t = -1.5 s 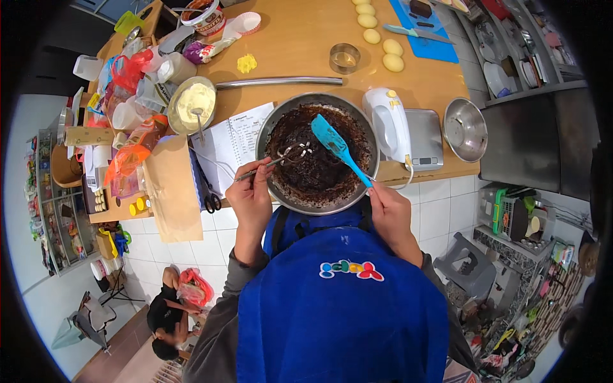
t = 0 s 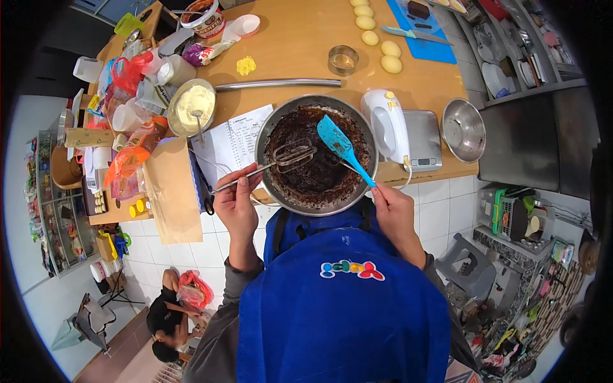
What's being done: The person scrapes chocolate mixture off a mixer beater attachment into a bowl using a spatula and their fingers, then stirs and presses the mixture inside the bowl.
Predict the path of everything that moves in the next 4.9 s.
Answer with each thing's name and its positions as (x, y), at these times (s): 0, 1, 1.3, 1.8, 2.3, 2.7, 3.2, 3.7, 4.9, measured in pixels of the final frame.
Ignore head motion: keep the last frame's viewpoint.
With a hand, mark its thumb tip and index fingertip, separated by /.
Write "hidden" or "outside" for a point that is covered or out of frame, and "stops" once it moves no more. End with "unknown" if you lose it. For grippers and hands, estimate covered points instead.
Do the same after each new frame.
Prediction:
blue silicone spatula: (351, 158) (335, 164) (343, 163) (346, 161) (317, 165) (318, 164) (344, 154) (332, 176) (358, 150)
metal mixer beater: (265, 168) (279, 182) (276, 179) (256, 166) (260, 171) (267, 174) (258, 176) (305, 130) (457, 135)
left hand: (242, 178)/(243, 169) (268, 191)/(272, 187) (261, 188)/(265, 182) (232, 169)/(235, 169) (244, 169)/(247, 173) (250, 175)/(252, 177) (224, 182)/(230, 184) (281, 128)/(283, 127) (424, 195)/(431, 177)
right hand: (373, 191)/(375, 184) (366, 193)/(368, 187) (368, 190)/(370, 187) (373, 191)/(372, 186) (355, 194)/(355, 187) (354, 191)/(354, 184) (373, 176)/(374, 174) (361, 195)/(362, 193) (389, 174)/(387, 167)

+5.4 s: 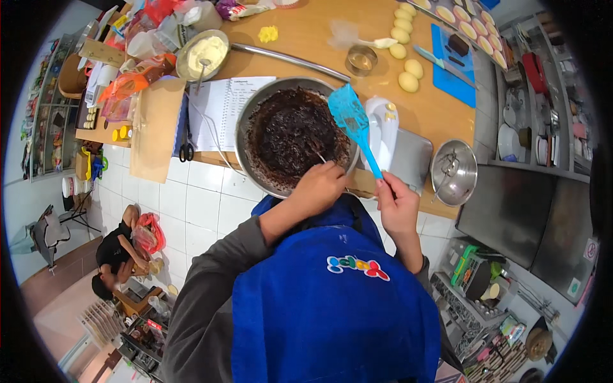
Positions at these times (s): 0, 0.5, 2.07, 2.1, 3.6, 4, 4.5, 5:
blue silicone spatula: (363, 143) (338, 144) (326, 152) (327, 153) (336, 150) (330, 143) (335, 141) (329, 151)
metal mixer beater: (321, 157) (282, 129) (286, 136) (287, 136) (298, 152) (299, 152) (297, 151) (285, 147)
left hand: (339, 189)/(344, 180) (272, 120)/(277, 122) (266, 127)/(277, 133) (270, 129)/(280, 135) (302, 179)/(300, 175) (298, 182)/(299, 177) (297, 182)/(297, 176) (276, 153)/(278, 148)
right hand: (379, 182)/(377, 176) (354, 177)/(356, 173) (337, 183)/(339, 183) (340, 183)/(341, 183) (359, 174)/(356, 162) (353, 160)/(350, 154) (354, 156)/(352, 152) (348, 174)/(349, 174)

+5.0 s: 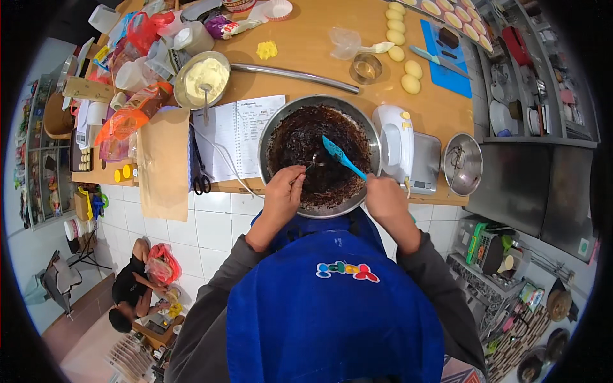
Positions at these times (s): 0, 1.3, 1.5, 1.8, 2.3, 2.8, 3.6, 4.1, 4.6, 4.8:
blue silicone spatula: (350, 165) (350, 169) (355, 171) (357, 175) (343, 172) (352, 190) (362, 178) (360, 173) (351, 179) (355, 185)
metal mixer beater: (307, 168) (328, 134) (337, 140) (326, 148) (302, 141) (319, 140) (331, 145) (330, 147) (318, 128) (315, 124)
left hand: (302, 176)/(302, 171) (333, 135)/(325, 134) (339, 140)/(331, 138) (329, 143)/(321, 143) (297, 130)/(295, 133) (319, 127)/(312, 129) (338, 136)/(328, 136) (337, 135)/(326, 137) (319, 104)/(310, 109) (313, 99)/(305, 106)
right hand: (372, 185)/(372, 184) (367, 199)/(367, 194) (371, 203)/(371, 199) (371, 206)/(372, 204) (360, 199)/(360, 198) (370, 211)/(369, 201) (385, 193)/(379, 184) (382, 186)/(377, 177) (363, 190)/(366, 188) (375, 202)/(376, 197)

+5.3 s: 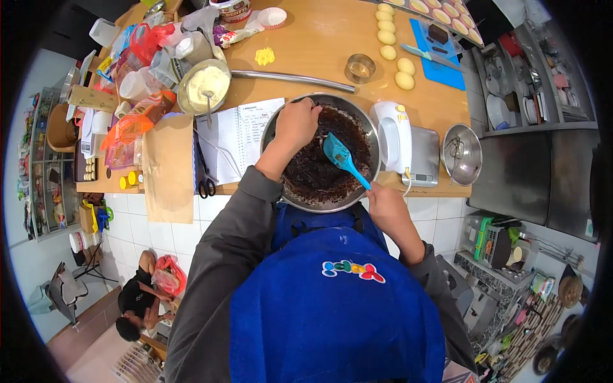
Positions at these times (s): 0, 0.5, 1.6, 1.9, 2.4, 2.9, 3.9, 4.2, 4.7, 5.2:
blue silicone spatula: (352, 169) (357, 178) (355, 168) (356, 167) (364, 167) (358, 156) (357, 168) (360, 161) (357, 168) (337, 176)
metal mixer beater: (317, 127) (322, 133) (326, 136) (325, 138) (328, 140) (310, 148) (328, 167) (324, 160) (314, 148) (306, 167)
left hand: (320, 109)/(311, 113) (326, 108)/(316, 111) (333, 109)/(323, 112) (335, 110)/(324, 112) (329, 122)/(318, 127) (305, 133)/(304, 141) (338, 196)/(344, 187) (331, 180)/(333, 177) (283, 118)/(296, 135) (286, 168)/(279, 181)
right hand: (370, 192)/(371, 194) (382, 198)/(378, 184) (376, 182)/(373, 174) (375, 183)/(373, 176) (381, 203)/(383, 200) (376, 183)/(374, 180) (382, 181)/(379, 175) (380, 178)/(379, 178) (375, 192)/(375, 192) (359, 195)/(359, 187)

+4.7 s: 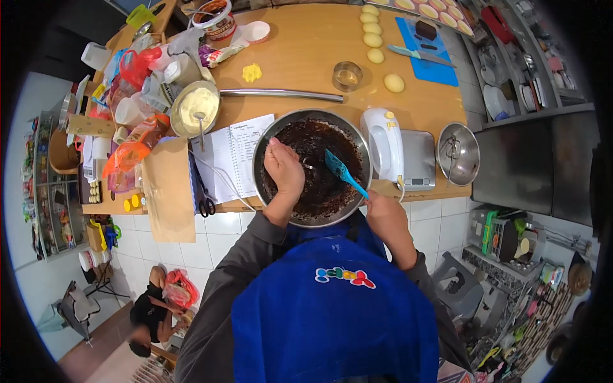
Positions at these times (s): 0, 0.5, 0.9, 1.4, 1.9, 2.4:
blue silicone spatula: (350, 180) (329, 190) (332, 189) (330, 187) (331, 187) (330, 192)
metal mixer beater: (304, 165) (295, 186) (294, 195) (296, 196) (295, 198) (279, 196)
left hand: (271, 138)/(285, 154) (275, 190)/(271, 200) (287, 217)/(276, 216) (298, 225)/(285, 220) (298, 229)/(285, 222) (256, 200)/(256, 211)
right hand: (369, 202)/(370, 202) (352, 208)/(352, 199) (352, 202)/(350, 196) (352, 203)/(349, 197) (357, 202)/(357, 199) (353, 204)/(354, 205)

